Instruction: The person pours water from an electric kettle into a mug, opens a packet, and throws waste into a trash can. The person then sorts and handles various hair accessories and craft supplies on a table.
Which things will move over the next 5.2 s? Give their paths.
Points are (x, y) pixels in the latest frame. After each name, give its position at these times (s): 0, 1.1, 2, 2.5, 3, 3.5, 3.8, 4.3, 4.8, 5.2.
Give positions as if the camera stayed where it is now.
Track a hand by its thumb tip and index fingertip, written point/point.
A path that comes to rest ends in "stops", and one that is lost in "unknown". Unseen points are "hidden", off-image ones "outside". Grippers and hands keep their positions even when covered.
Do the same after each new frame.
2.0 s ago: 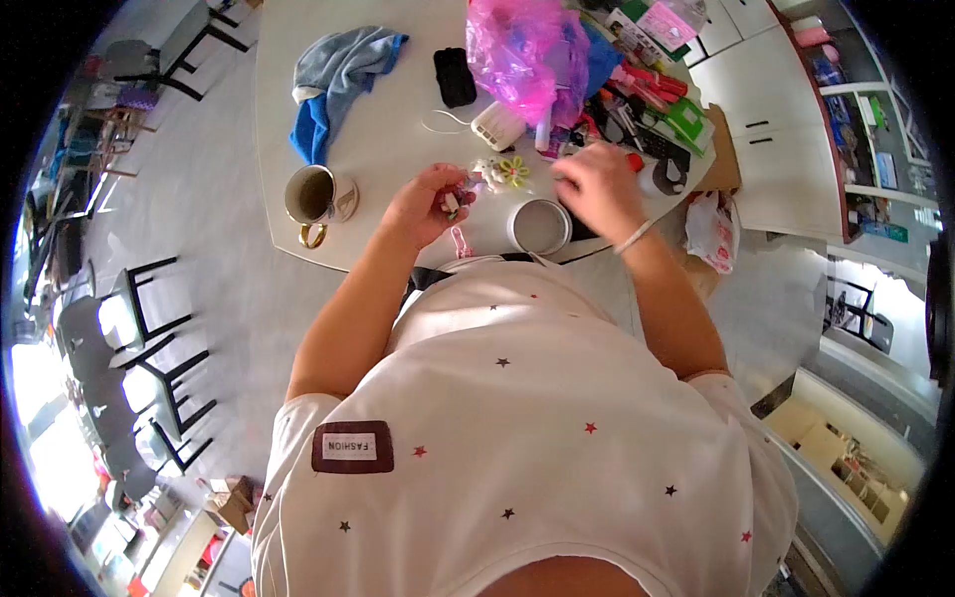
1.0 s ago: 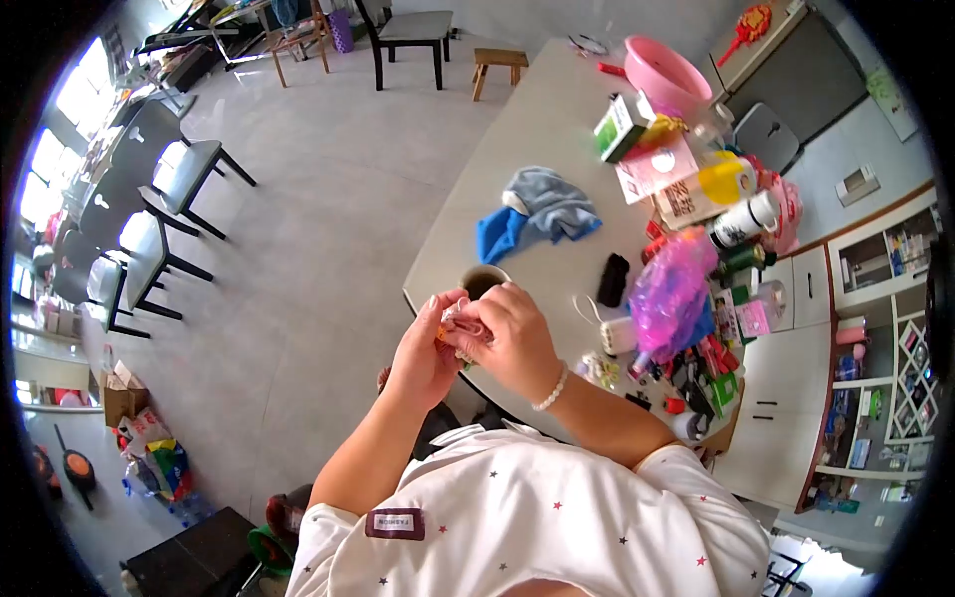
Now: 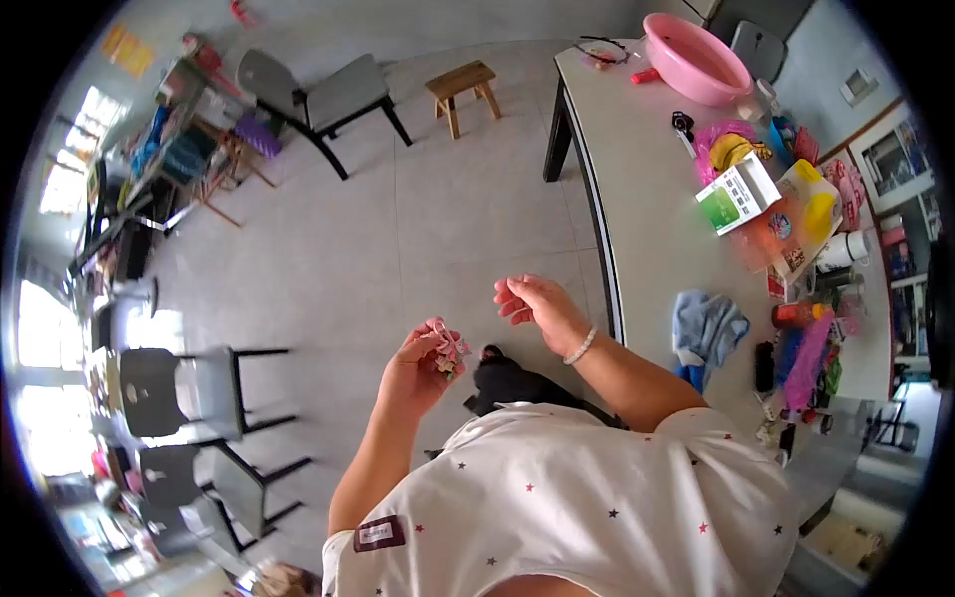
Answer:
bunch of small hair clips: (448, 352) (608, 46) (600, 41) stops
small orange hair clip: hidden (599, 13) (583, 94) stops
black toothed headband: (603, 48) (603, 48) (603, 48) (606, 20) (578, 47) (580, 27) (588, 60) (591, 56) outside (611, 10)
left hand: (442, 334)/(446, 333) (603, 29)/(608, 39) (591, 49)/(600, 45) (549, 24)/(563, 25) (587, 41)/(595, 50) (573, 36)/(582, 35) (581, 68)/(589, 67) (586, 65)/(593, 64) outside (589, 9)/(600, 13)
right hand: (514, 278)/(501, 291) (599, 73)/(604, 79) (604, 23)/(611, 22) (633, 48)/(645, 55) (603, 16)/(606, 20) (594, 56)/(595, 62) (594, 96)/(598, 98) (593, 92)/(593, 95) (598, 0)/(599, 5) (586, 41)/(589, 48)

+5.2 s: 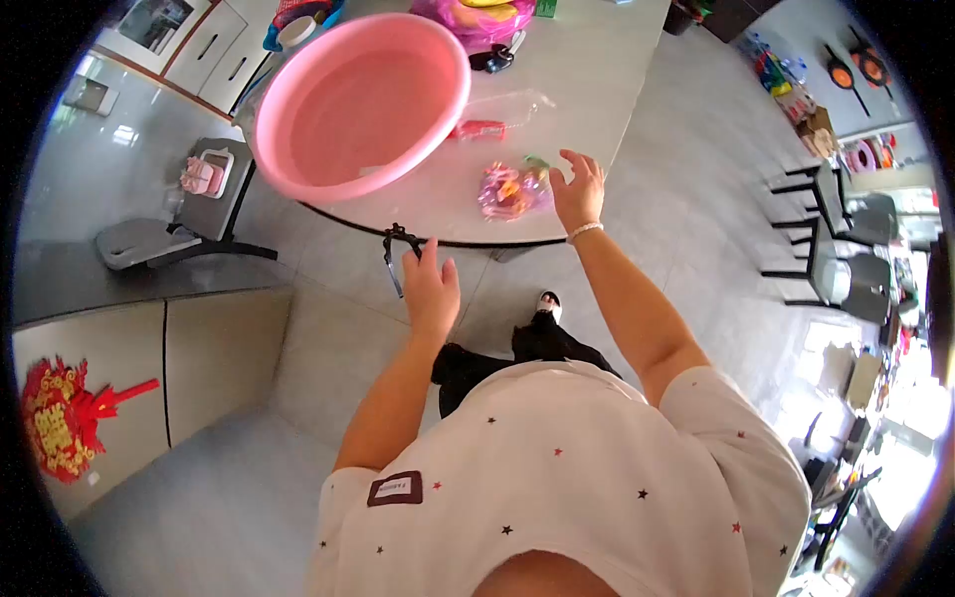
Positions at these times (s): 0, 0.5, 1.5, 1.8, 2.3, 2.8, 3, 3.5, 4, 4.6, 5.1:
bunch of small hair clips: (510, 191) (510, 191) outside outside outside outside outside outside stops
small orange hair clip: (507, 190) (507, 190) (718, 16) outside outside outside outside outside hidden hidden hidden
black toothed headband: (397, 246) (508, 179) outside outside outside outside outside outside outside outside outside
clear plastic clamshell box: (510, 154) (542, 136) outside outside outside outside outside outside stops
left hand: (447, 262)/(435, 240) (526, 197)/(521, 200) outside outside outside outside outside outside outside outside outside
right hand: (550, 172)/(561, 155) (584, 154)/(579, 135) (748, 7)/(741, 2) outside outside outside outside outside outside outside outside

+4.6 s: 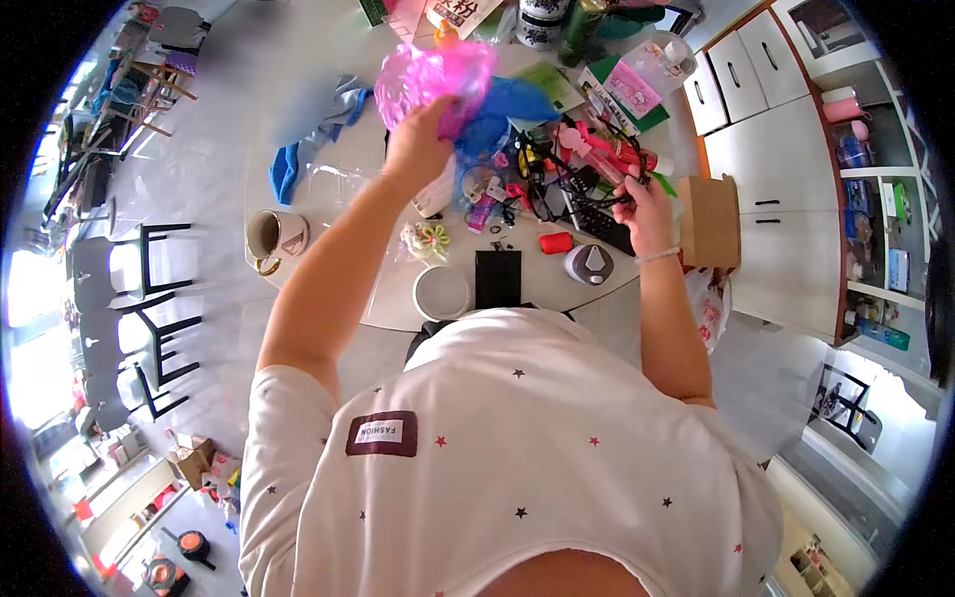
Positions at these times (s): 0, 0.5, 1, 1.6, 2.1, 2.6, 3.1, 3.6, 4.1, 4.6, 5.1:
black toothed headband: (597, 172) (545, 84) (538, 88) stops
pink plastic bag: (433, 85) (303, 48) (364, 58) (365, 91) stops
blue plastic bag: (504, 116) (375, 42) (423, 60) (424, 72) stops
blue stencil ruler: hidden (472, 141) (472, 141) (472, 141) (472, 141) (482, 148) (452, 169) (452, 169) (501, 141) (533, 132) (491, 125)
left hand: (439, 136)/(456, 96) (336, 71)/(333, 36) (410, 98)/(403, 70) (474, 198)/(476, 184) (452, 198)/(448, 173) (462, 200)/(469, 186) (395, 247)/(390, 233) (343, 290)/(338, 279) (459, 250)/(459, 234) (498, 206)/(494, 212) (442, 225)/(454, 225)
right hand: (631, 177)/(629, 170) (562, 108)/(562, 108) (512, 159)/(511, 150) (500, 158)/(504, 158) (488, 176)/(490, 179) (466, 222)/(472, 214) (419, 234)/(429, 235) (390, 246)/(387, 232) (528, 181)/(533, 180) (569, 186)/(570, 187) (517, 193)/(523, 184)

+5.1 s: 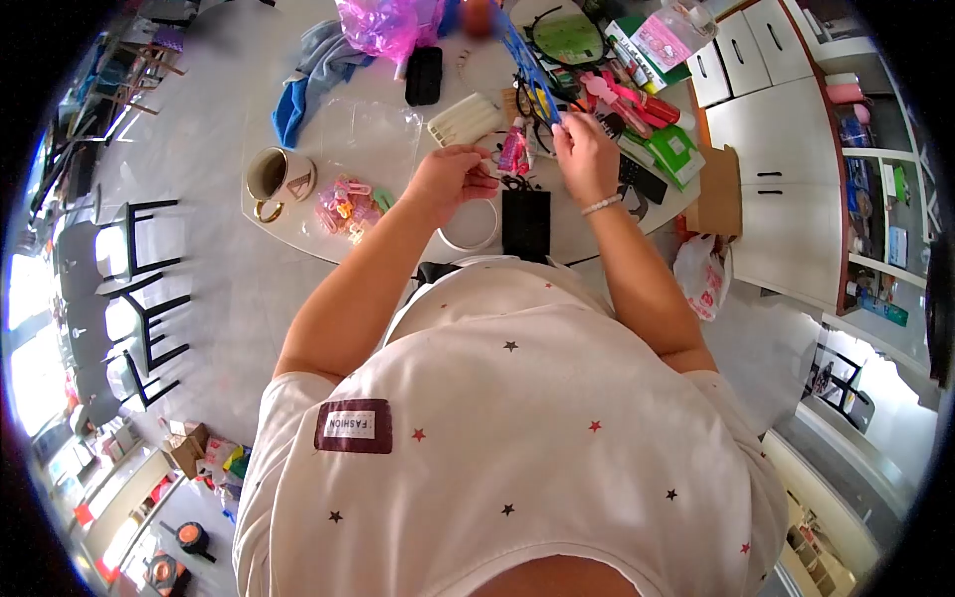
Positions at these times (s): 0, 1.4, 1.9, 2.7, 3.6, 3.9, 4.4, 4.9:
green and cream flower hair tie: (449, 172) (449, 172) (449, 172) (449, 172) (442, 173) (446, 173) (332, 217) (345, 222)
red hair tie with beads: hidden (535, 178) (521, 175) (386, 159) (378, 204) stops
left hand: (477, 154)/(488, 155) (501, 156)/(506, 151) (507, 179)/(500, 166) (367, 170)/(368, 156) (351, 218)/(344, 204) (365, 242)/(363, 224) (311, 228)/(309, 218) (353, 238)/(334, 210)
right hand: (561, 123)/(566, 114) (707, 263)/(699, 257) (567, 209)/(569, 203) (500, 173)/(498, 160) (460, 165)/(467, 154) (463, 158)/(466, 156) (355, 207)/(354, 198) (442, 181)/(442, 174)

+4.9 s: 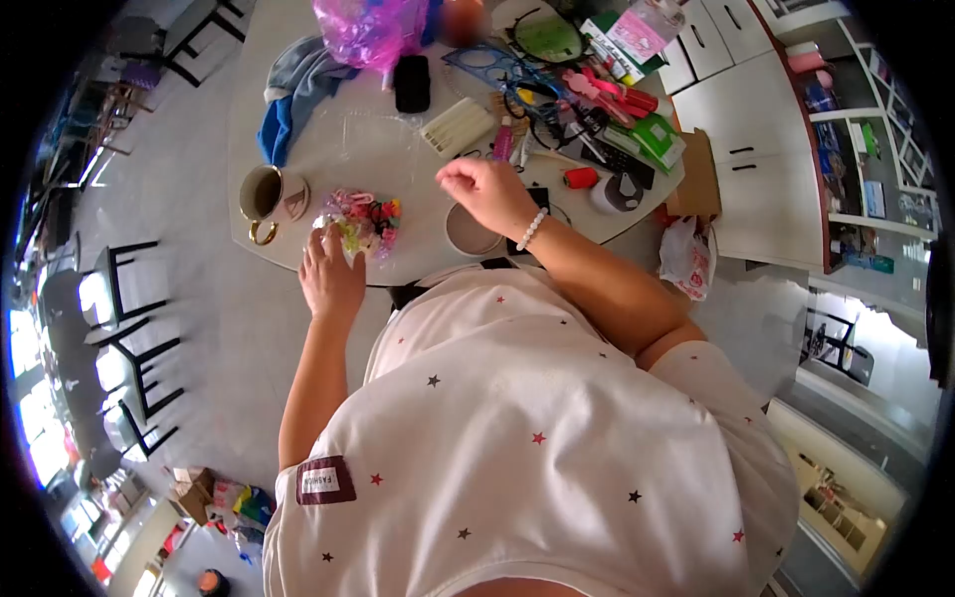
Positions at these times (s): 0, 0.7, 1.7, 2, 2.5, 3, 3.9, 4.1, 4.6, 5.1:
blue stencil ruler: (500, 70) (534, 57) (481, 56) stops
black-framed eyeglasses: (537, 116) (555, 78) (531, 85) (530, 89) (530, 89) (530, 89) (530, 89) (530, 89) (499, 77) (491, 57)
left hand: (356, 252)/(334, 224) (507, 157)/(509, 140) (519, 124)/(514, 120) (510, 141)/(511, 135) (514, 136)/(514, 129) (512, 131)/(509, 130) (506, 96)/(503, 87) (483, 105)/(478, 100) (378, 207)/(372, 204) (329, 230)/(325, 224)
right hand: (449, 182)/(447, 176) (598, 79)/(593, 75) (550, 91)/(538, 71) (574, 95)/(569, 88) (581, 129)/(578, 128) (594, 135)/(590, 134) (538, 135)/(539, 134) (492, 142)/(494, 136) (499, 106)/(493, 102) (480, 86)/(484, 90)

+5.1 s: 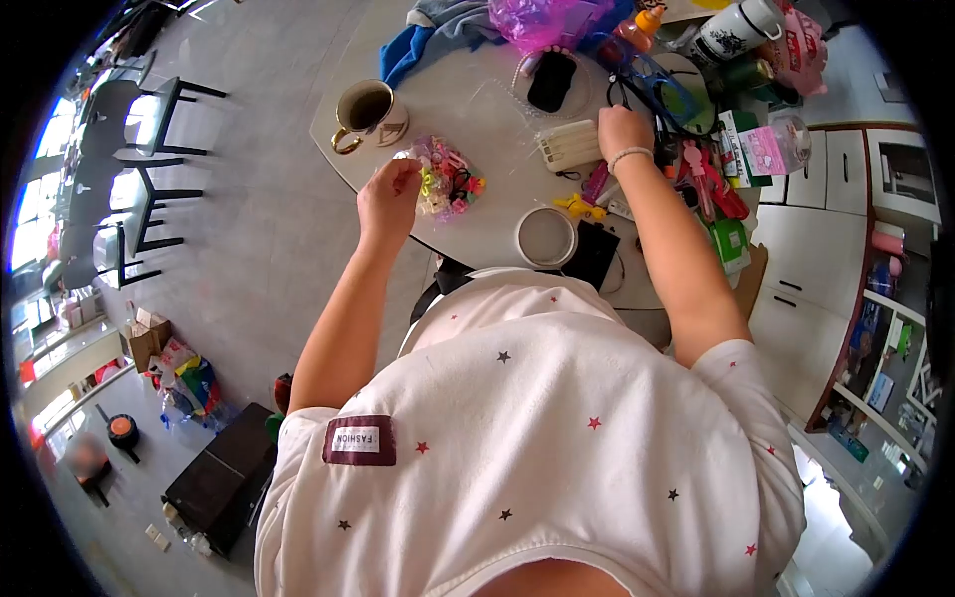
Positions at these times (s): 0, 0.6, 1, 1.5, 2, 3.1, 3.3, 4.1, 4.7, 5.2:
black-framed eyeglasses: (634, 99) (629, 125) stops
bright pink band: (713, 178) (713, 178) (713, 178) (713, 178) (713, 178) (713, 178) (713, 178) (707, 177) (673, 205) (615, 237)
green wipes packet: (730, 243) (730, 243) (730, 243) (730, 243) (730, 243) (730, 243) (732, 229) (741, 241) (750, 252) (750, 252)
left hand: (417, 177)/(415, 169) (433, 222)/(448, 223) (327, 403)/(330, 397) (274, 448)/(275, 445) (299, 388)/(301, 390) (598, 298)/(598, 286) (635, 267)/(640, 254) (636, 255)/(634, 242) (687, 245)/(706, 201) (637, 222)/(646, 208)
right hand: (613, 120)/(613, 124) (461, 218)/(454, 206) (375, 396)/(357, 390) (318, 420)/(314, 412) (292, 424)/(291, 413) (651, 296)/(650, 283) (730, 245)/(730, 238) (730, 205)/(737, 192) (704, 244)/(706, 231) (730, 214)/(743, 202)

